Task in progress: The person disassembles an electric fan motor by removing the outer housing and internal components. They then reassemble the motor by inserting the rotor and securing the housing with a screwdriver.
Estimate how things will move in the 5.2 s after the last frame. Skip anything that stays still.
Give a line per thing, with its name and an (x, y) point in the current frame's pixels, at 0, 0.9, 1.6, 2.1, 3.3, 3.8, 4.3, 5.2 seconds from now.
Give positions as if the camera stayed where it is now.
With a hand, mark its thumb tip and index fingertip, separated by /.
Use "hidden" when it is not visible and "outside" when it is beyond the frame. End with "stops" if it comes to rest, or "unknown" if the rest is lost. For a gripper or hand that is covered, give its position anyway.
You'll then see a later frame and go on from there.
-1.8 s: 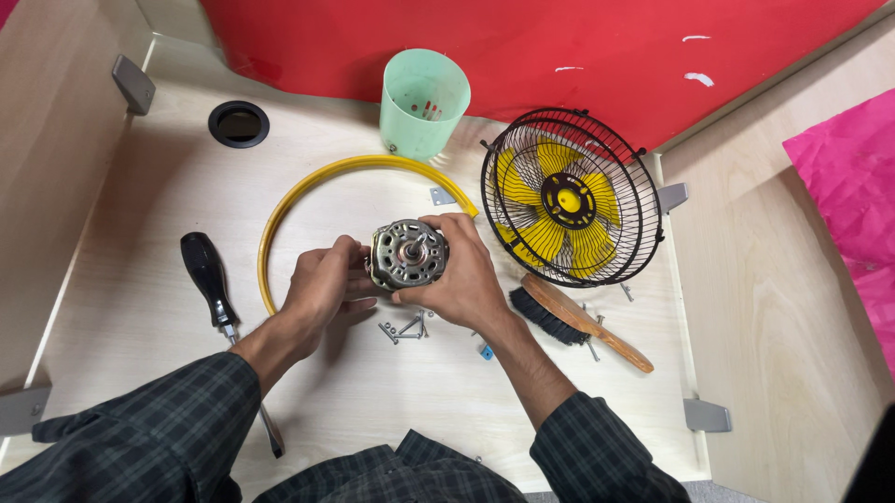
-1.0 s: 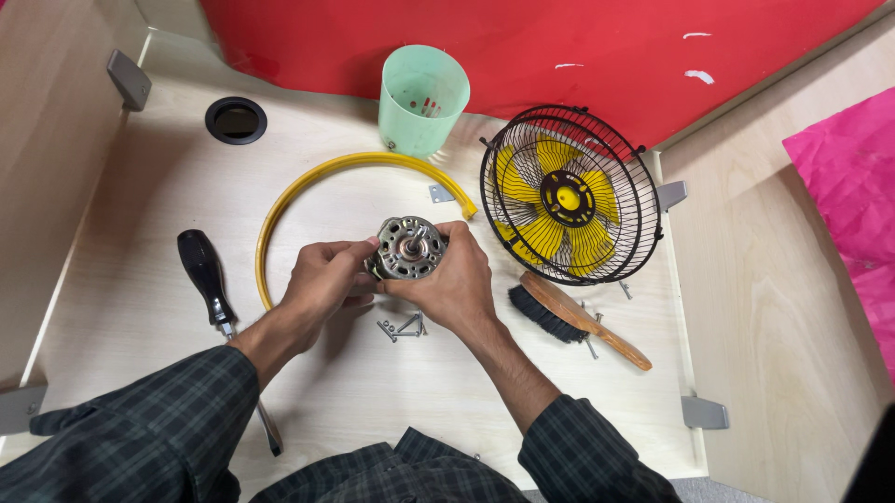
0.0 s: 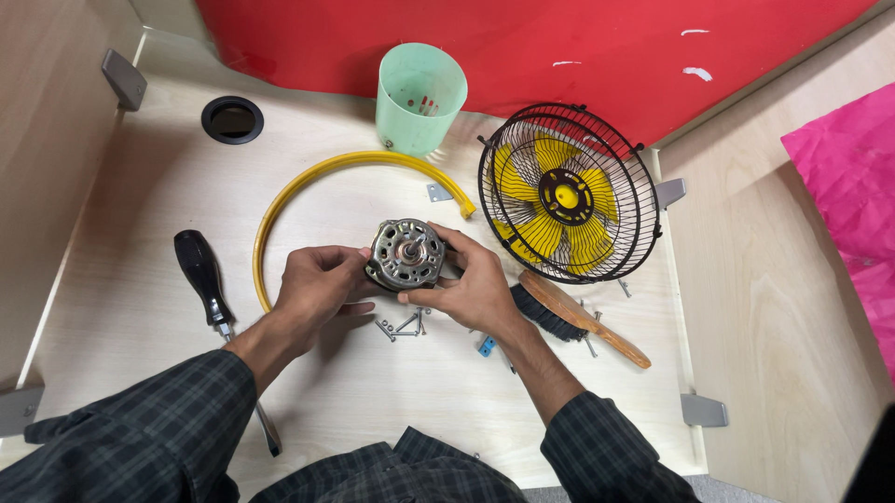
left hand: (364, 253)/(375, 267) (363, 252)/(366, 255) (379, 282)/(369, 225) (395, 296)/(367, 211) (393, 307)/(390, 217) (397, 304)/(385, 210) (398, 304)/(385, 217) (362, 250)/(370, 237)
right hand: (400, 301)/(421, 223) (400, 300)/(437, 222) (402, 296)/(452, 232) (417, 297)/(453, 216) (438, 245)/(440, 217) (436, 243)/(428, 235) (437, 243)/(428, 240) (444, 241)/(429, 234)

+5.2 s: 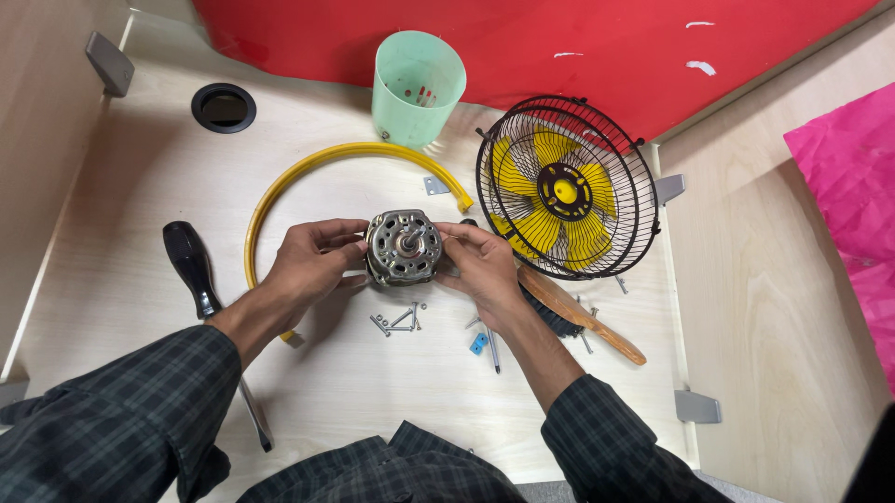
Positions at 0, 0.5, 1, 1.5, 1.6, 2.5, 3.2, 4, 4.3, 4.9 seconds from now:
long silver bolt: (400, 319) (400, 319) (400, 319) (400, 319) (400, 319) (400, 319) (401, 309) (420, 278) (426, 263) (421, 267)
left hand: (362, 245)/(371, 232) (365, 247)/(376, 216) (358, 236)/(369, 225) (359, 239)/(369, 227) (358, 239)/(368, 228) (342, 233)/(352, 221) (357, 251)/(353, 218) (410, 300)/(370, 189) (407, 294)/(382, 202) (405, 292)/(381, 201)
right hand: (446, 237)/(431, 230) (444, 237)/(430, 225) (441, 236)/(429, 227) (442, 238)/(430, 227) (440, 238)/(428, 226) (425, 294)/(423, 291) (411, 302)/(416, 300) (423, 288)/(429, 284) (445, 251)/(439, 249) (433, 265)/(433, 261)

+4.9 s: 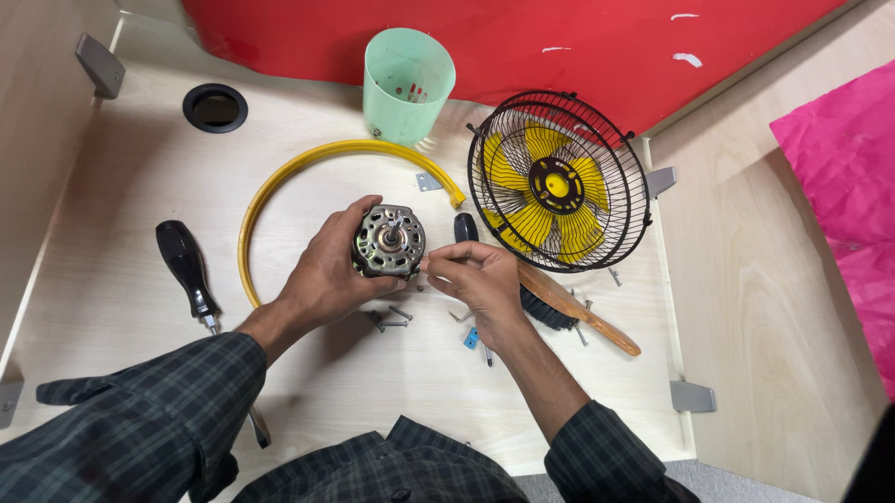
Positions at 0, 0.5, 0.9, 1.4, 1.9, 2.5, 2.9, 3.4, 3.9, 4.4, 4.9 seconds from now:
left hand: (402, 290)/(377, 200) (402, 293)/(378, 203) (395, 293)/(376, 198) (397, 295)/(378, 201) (400, 288)/(376, 205) (390, 286)/(356, 205) (383, 274)/(328, 204) (373, 281)/(357, 221) (381, 287)/(355, 199) (401, 287)/(377, 200) (396, 284)/(380, 212)
right hand: (430, 263)/(430, 259) (422, 275)/(432, 263) (442, 256)/(418, 262) (419, 273)/(412, 268) (420, 263)/(420, 265) (404, 250)/(424, 221) (395, 247)/(430, 208) (392, 258)/(432, 210) (384, 262)/(421, 211) (418, 223)/(421, 217) (400, 225)/(409, 198)

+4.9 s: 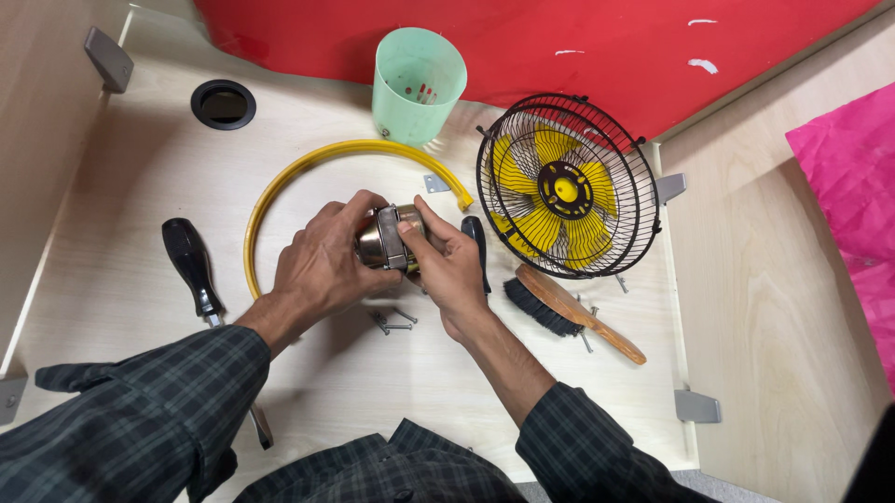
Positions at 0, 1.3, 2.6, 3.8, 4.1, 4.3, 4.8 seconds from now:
small metal nut: (425, 291) (425, 291) (417, 299) (404, 263) (402, 261) (403, 264) hidden
left hand: (398, 286)/(384, 213) (404, 285)/(364, 193) (404, 289)/(356, 194) (405, 287)/(380, 206) (405, 287)/(381, 204) (405, 286)/(380, 202) (357, 281)/(384, 198)
right hand: (404, 227)/(413, 200) (410, 217)/(406, 201) (419, 304)/(419, 297) (408, 262)/(404, 261) (405, 264)/(402, 263) (410, 266)/(400, 264) (416, 264)/(407, 257)

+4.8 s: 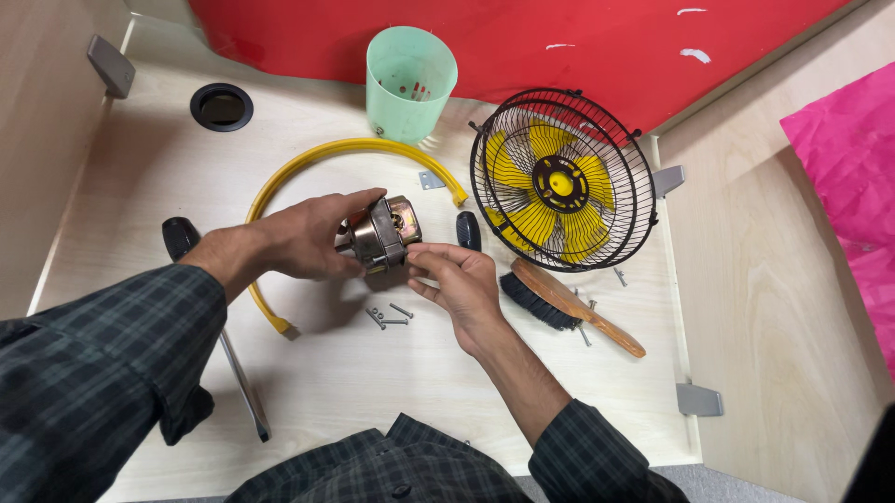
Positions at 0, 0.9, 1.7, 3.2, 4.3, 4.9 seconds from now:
left hand: (358, 275)/(383, 194) (380, 268)/(383, 201) stops

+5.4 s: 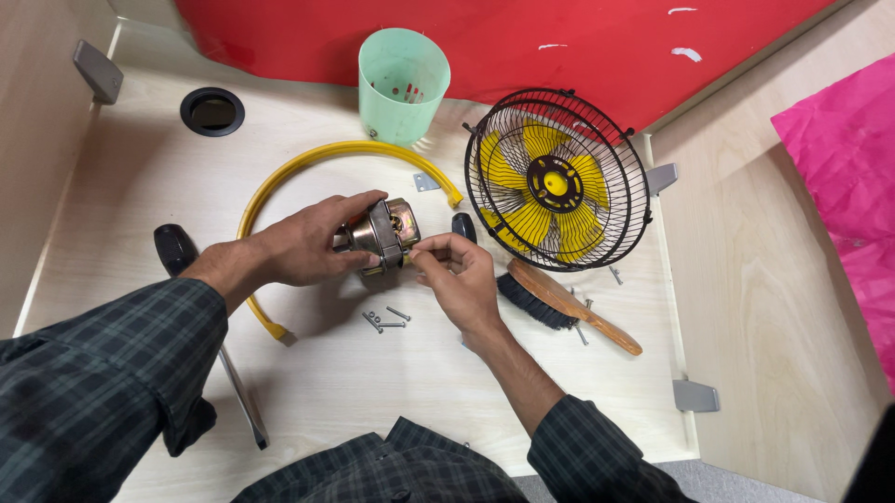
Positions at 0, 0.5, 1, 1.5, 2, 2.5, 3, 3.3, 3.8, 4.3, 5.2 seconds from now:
left hand: (372, 264)/(381, 197) (371, 264)/(382, 198) (372, 266)/(381, 198) (374, 263)/(382, 195) (379, 262)/(385, 191) (380, 273)/(425, 211) (375, 273)/(416, 215) stops

